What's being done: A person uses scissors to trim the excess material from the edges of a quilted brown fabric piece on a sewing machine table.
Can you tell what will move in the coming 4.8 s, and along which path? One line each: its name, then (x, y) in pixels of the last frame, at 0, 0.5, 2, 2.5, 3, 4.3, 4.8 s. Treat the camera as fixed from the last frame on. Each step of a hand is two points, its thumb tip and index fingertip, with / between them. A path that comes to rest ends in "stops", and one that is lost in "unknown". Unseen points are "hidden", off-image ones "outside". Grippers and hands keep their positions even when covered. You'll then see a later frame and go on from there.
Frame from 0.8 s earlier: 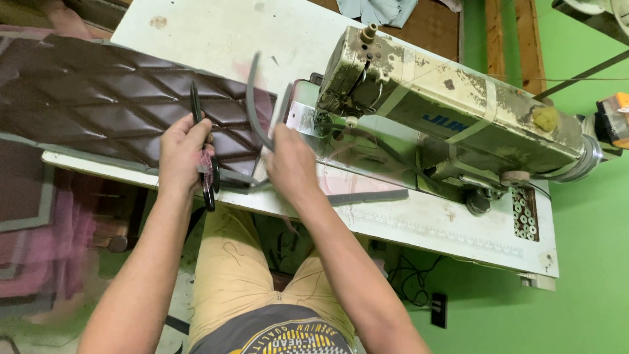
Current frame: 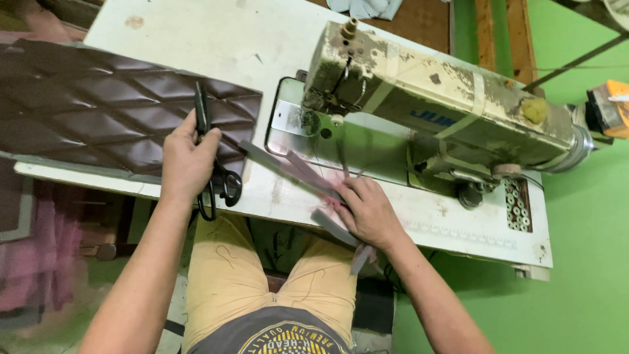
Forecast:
black scissors: (208, 157) (307, 169) (367, 174) stops
bunch of gray and pink trimmed strips: (329, 197) (351, 256) (177, 288) hidden hidden hidden hidden
left hand: (220, 133)/(206, 108) (311, 184)/(321, 150) (162, 258)/(181, 235) unknown
right hand: (333, 206)/(334, 187) (364, 269)/(355, 266) (171, 280)/(179, 273) (268, 254)/(251, 241) (196, 202)/(172, 189) (212, 130)/(217, 111) (246, 97)/(243, 93)

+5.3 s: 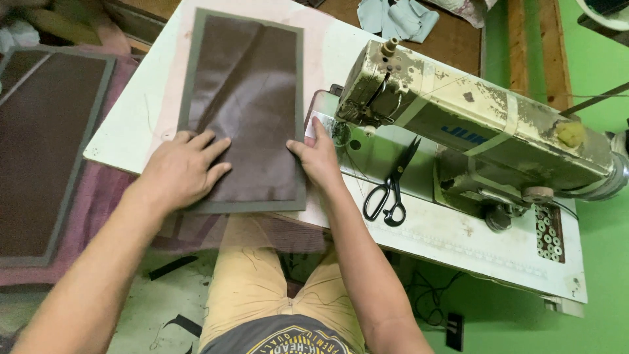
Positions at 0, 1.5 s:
smooth brown panel with gray foam and pink backing: (244, 113) (239, 178)
left hand: (226, 164)/(227, 143) (239, 120)/(234, 110)
right hand: (291, 144)/(313, 118) (268, 224)/(268, 194)

